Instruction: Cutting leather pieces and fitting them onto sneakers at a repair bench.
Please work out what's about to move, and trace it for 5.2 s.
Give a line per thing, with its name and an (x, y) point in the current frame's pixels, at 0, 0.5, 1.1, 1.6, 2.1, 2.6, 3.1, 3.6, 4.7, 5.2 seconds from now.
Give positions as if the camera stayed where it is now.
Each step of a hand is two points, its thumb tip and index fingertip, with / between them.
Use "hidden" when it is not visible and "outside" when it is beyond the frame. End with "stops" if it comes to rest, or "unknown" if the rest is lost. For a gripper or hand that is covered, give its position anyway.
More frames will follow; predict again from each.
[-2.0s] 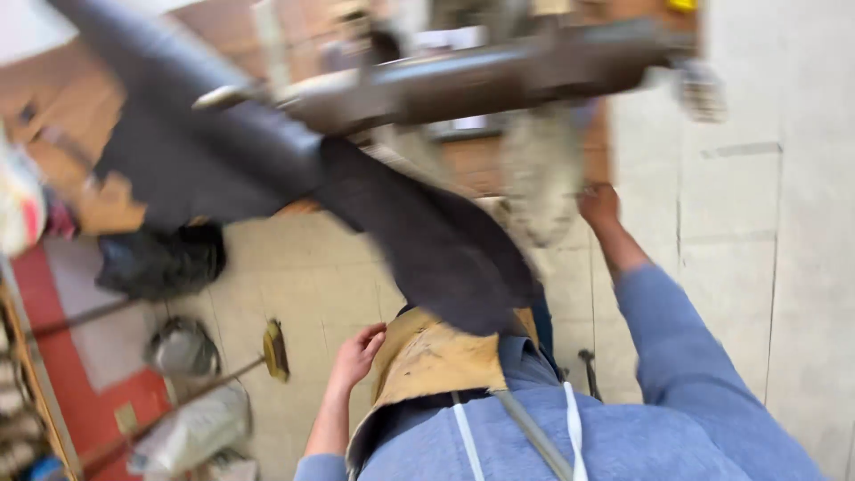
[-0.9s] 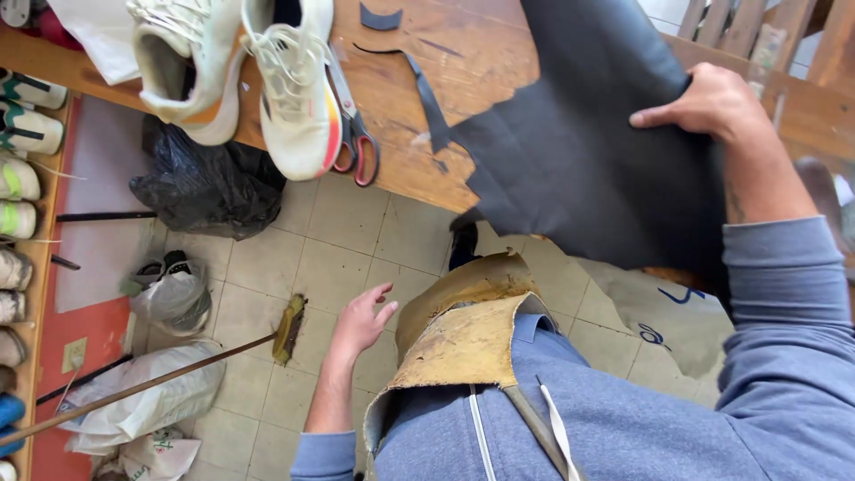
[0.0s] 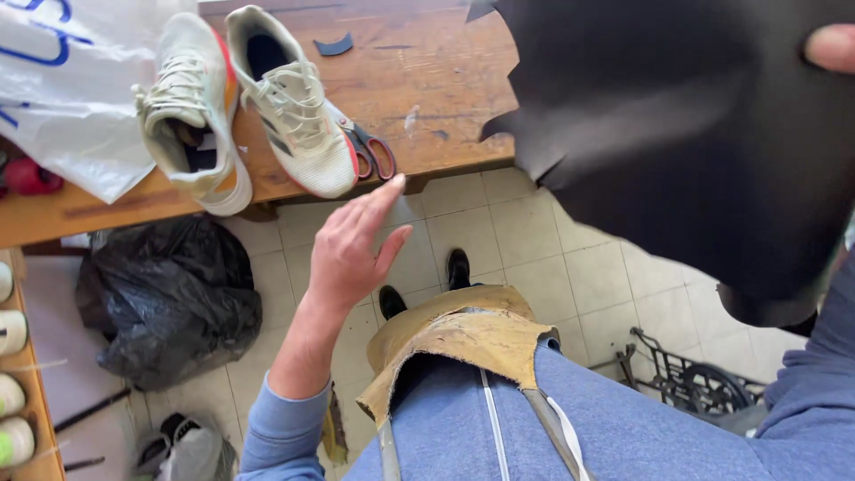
large black leather sheet: (626, 160) (634, 395) (635, 443) (631, 420) (763, 284) (800, 278) outside outside outside hidden
left hand: (412, 230)/(404, 185) (633, 440)/(655, 346) (661, 424)/(621, 434) (614, 477)/(593, 384) (791, 284)/(768, 235) (795, 281)/(792, 276) outside outside outside unknown

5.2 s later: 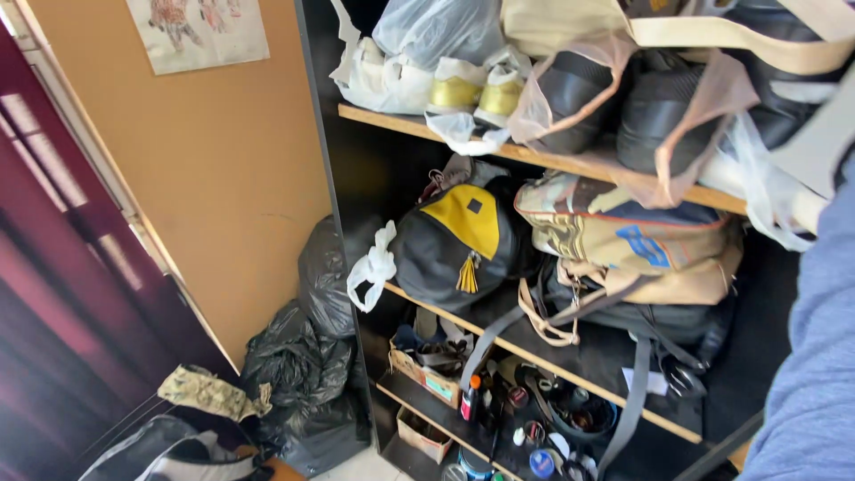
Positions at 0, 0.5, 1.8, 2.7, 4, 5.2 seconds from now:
right hand: (401, 162)/(359, 152) (409, 132)/(393, 137) unknown

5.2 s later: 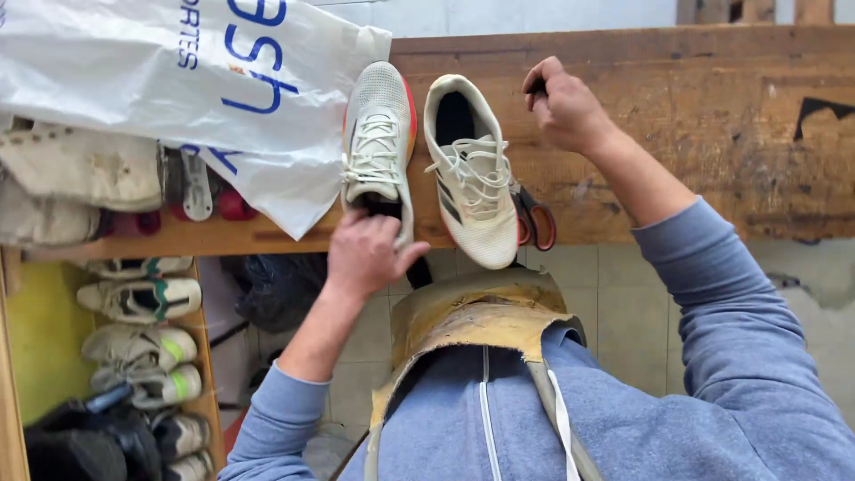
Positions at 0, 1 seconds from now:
white sneaker with orange trim: (378, 150) (475, 197)
white sneaker with orange trim: (470, 171) (689, 197)
left hand: (430, 245)/(392, 240) (474, 284)/(472, 285)
right hand: (542, 98)/(529, 90) (766, 242)/(775, 267)

